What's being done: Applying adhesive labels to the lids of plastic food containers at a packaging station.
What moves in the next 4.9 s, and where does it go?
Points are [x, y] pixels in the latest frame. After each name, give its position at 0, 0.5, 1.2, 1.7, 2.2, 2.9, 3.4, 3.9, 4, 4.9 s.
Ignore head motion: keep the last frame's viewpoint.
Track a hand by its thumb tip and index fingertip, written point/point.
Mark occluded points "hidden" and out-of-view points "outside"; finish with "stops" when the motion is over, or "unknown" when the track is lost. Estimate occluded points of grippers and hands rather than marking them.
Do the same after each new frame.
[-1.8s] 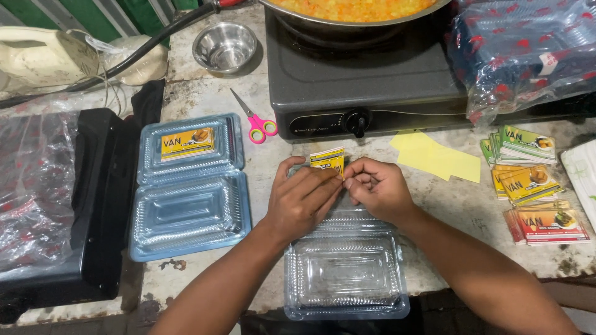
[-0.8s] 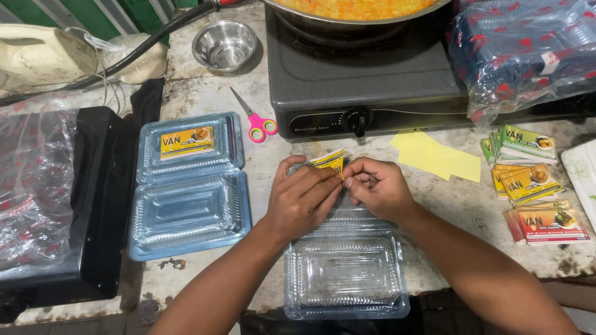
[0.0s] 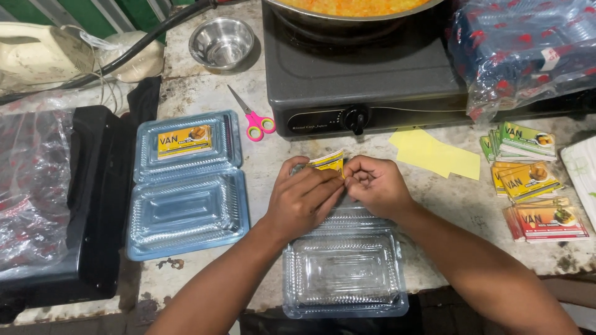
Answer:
left hand: [342, 185]/[345, 182] [340, 183]/[342, 180] [332, 180]/[334, 181] [330, 181]/[328, 186] [330, 182]/[334, 181] stops

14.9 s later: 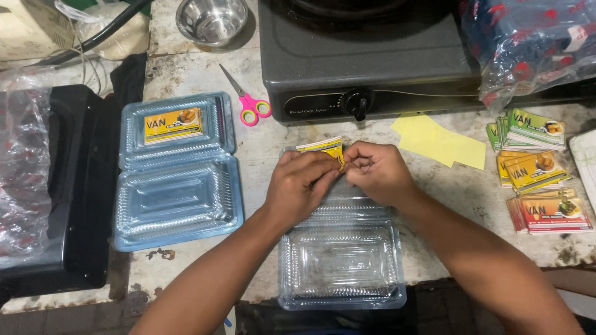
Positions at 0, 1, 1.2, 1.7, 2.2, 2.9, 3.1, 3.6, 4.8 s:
yellow VAN sticker label: [322, 153] [328, 148] [330, 146] [332, 148] [331, 147] [297, 150] [316, 151] [324, 156] [342, 176]
pale yellow backing paper: hidden hidden hidden hidden [356, 139] [457, 143] stops
left hand: [337, 170]/[341, 167] [332, 165]/[335, 164] [330, 166]/[334, 163] [328, 168]/[330, 172] [314, 161]/[318, 163] [280, 160]/[280, 157] [297, 166]/[298, 166] [305, 166]/[304, 165] [315, 164]/[318, 165]
right hand: [349, 171]/[344, 170] [340, 166]/[335, 163] [341, 168]/[337, 163] [335, 170]/[334, 172] [375, 135]/[373, 136] [494, 122]/[497, 134] [488, 122]/[494, 133] [331, 207]/[347, 146] [365, 185]/[359, 152]

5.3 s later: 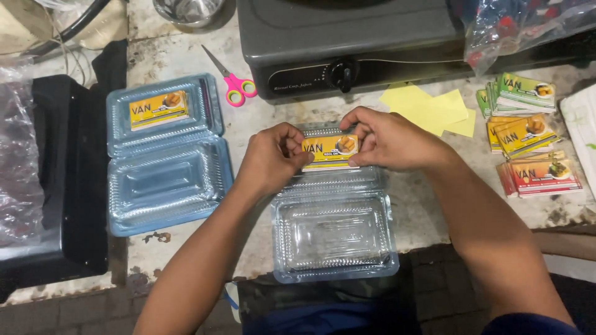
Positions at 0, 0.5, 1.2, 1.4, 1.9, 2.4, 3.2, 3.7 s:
left hand: [308, 159]/[303, 149] [309, 162]/[301, 147] [306, 161]/[299, 140] [305, 165]/[299, 130] [297, 150]/[293, 147] [303, 161]/[292, 149] [305, 163]/[303, 142] [313, 198]/[308, 124]
right hand: [352, 166]/[343, 128] [350, 166]/[340, 129] [350, 170]/[342, 135] [351, 167]/[337, 129] [365, 159]/[360, 141] [365, 156]/[365, 141] [362, 145]/[365, 135] [353, 126]/[368, 118]

